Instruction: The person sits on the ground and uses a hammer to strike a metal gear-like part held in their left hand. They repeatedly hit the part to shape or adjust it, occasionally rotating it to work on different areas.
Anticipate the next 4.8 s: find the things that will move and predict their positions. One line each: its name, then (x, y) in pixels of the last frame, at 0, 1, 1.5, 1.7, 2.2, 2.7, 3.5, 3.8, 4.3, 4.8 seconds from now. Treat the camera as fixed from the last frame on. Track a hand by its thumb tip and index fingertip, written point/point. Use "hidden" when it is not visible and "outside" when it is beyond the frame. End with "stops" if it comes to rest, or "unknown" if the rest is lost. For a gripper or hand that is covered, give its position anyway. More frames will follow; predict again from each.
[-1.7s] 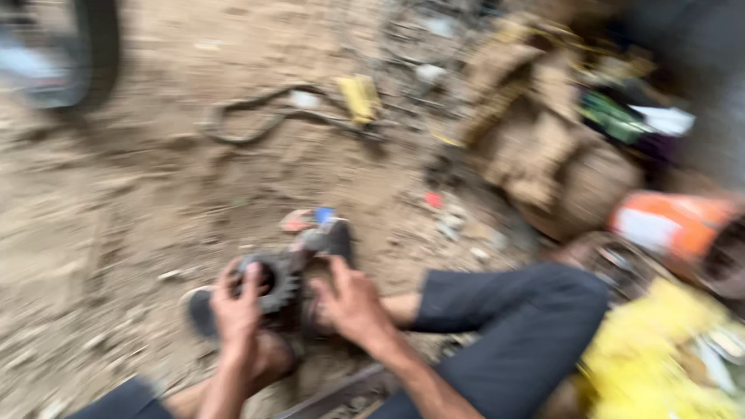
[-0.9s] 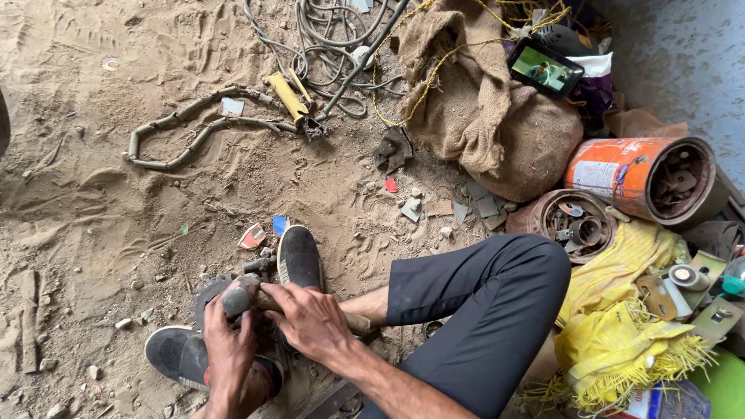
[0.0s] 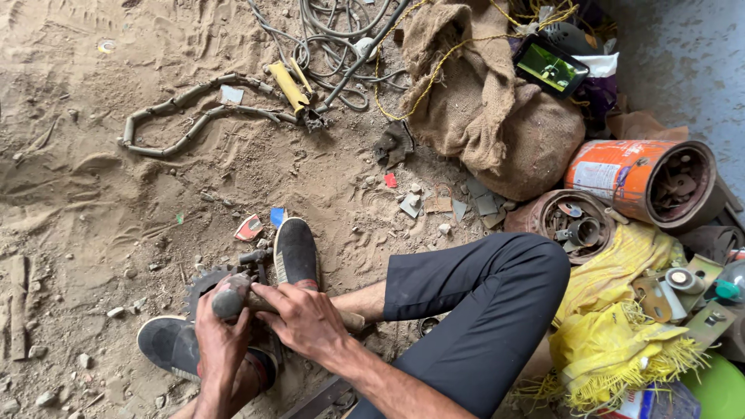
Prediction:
ball-peen hammer with wooden handle: (247, 300) (242, 308) (244, 309) (244, 308) (245, 309) (245, 309) (235, 318) stops
right hand: (263, 319)/(255, 284) (258, 327)/(252, 293) (259, 330)/(251, 295) (260, 327)/(251, 292) (261, 329)/(253, 296) (261, 329)/(253, 293) (254, 338)/(242, 303) (257, 333)/(246, 299) stops

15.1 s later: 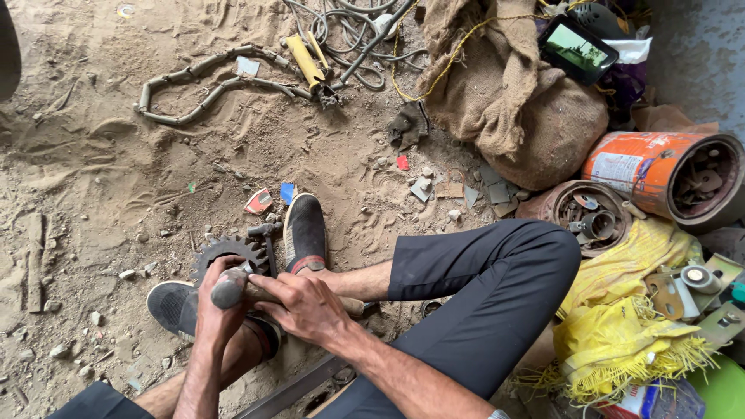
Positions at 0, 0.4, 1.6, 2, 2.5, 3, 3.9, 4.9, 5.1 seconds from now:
ball-peen hammer with wooden handle: (246, 290) (248, 289) (251, 289) (252, 291) (256, 286) (257, 280) (259, 283) (255, 286) (252, 290)
right hand: (260, 310)/(253, 273) (263, 309)/(257, 275) (254, 308)/(276, 293) (253, 308)/(279, 294) (257, 303)/(275, 291) (256, 297)/(274, 281) (259, 300)/(274, 282) (254, 303)/(276, 290) (252, 307)/(273, 291)

